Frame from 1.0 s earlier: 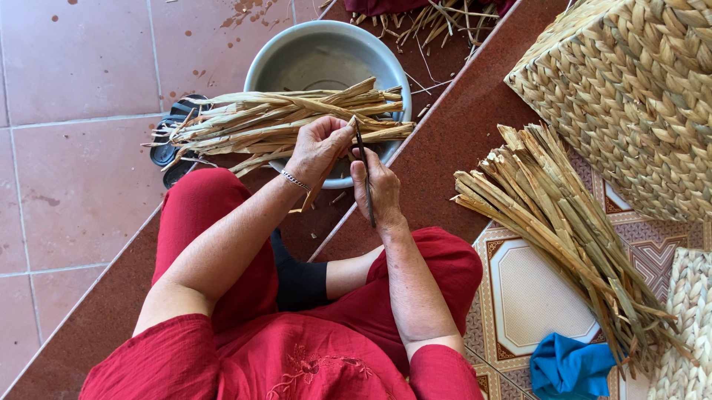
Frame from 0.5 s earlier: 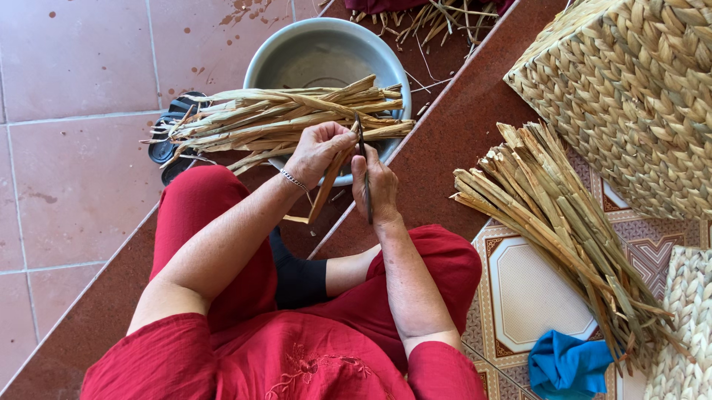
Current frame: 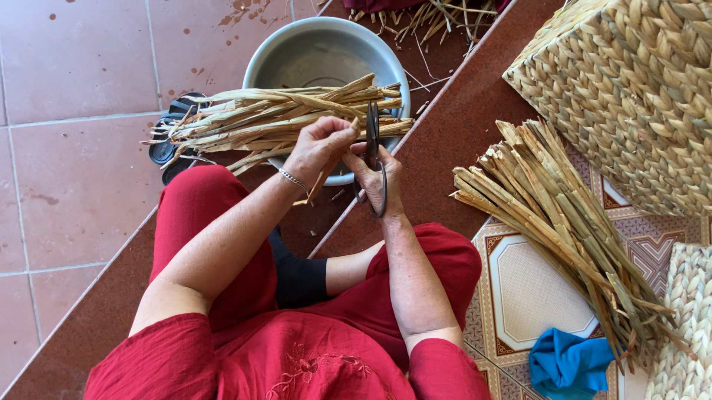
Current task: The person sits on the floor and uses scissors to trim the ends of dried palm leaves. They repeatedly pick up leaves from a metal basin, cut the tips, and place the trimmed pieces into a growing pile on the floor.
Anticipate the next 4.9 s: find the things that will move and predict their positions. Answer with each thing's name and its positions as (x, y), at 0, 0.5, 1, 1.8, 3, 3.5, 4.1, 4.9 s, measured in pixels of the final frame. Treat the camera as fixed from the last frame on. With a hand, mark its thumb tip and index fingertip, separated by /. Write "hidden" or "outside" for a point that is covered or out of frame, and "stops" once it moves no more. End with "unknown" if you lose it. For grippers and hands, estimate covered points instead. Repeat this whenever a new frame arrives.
black metal scissors: (373, 153) (530, 188) (595, 305) (588, 252) (424, 167) (390, 165) (361, 181) (379, 155)
single dried palm leaf: (318, 184) (427, 157) (479, 219) (439, 196) (335, 193) (311, 196) (299, 193) (333, 170)
left hand: (351, 134)/(352, 133) (341, 187)/(337, 184) (361, 184)/(376, 163) (293, 80)/(308, 86) (346, 125)/(349, 125) (329, 141)/(331, 140) (292, 96)/(299, 102) (300, 100)/(325, 107)
right hand: (351, 152)/(353, 152) (528, 169)/(518, 172) (612, 292)/(598, 287) (601, 247)/(583, 242) (416, 162)/(421, 153) (389, 159)/(376, 162) (341, 194)/(350, 179) (358, 154)/(377, 144)

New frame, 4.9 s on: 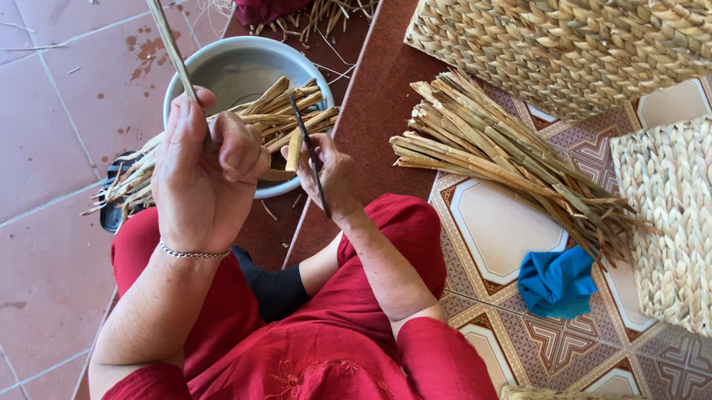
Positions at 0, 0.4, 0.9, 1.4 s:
black metal scissors: (308, 147) (385, 139) (533, 200) (504, 205)
single dried palm leaf: (270, 176) (352, 144) (499, 156) (473, 137)
left hand: (182, 110)/(208, 108) (297, 102)/(318, 87) (298, 139)/(307, 130) (234, 127)/(233, 119)
right hand: (287, 152)/(304, 137) (375, 132)/(372, 126) (557, 185)/(539, 177) (531, 195)/(510, 179)

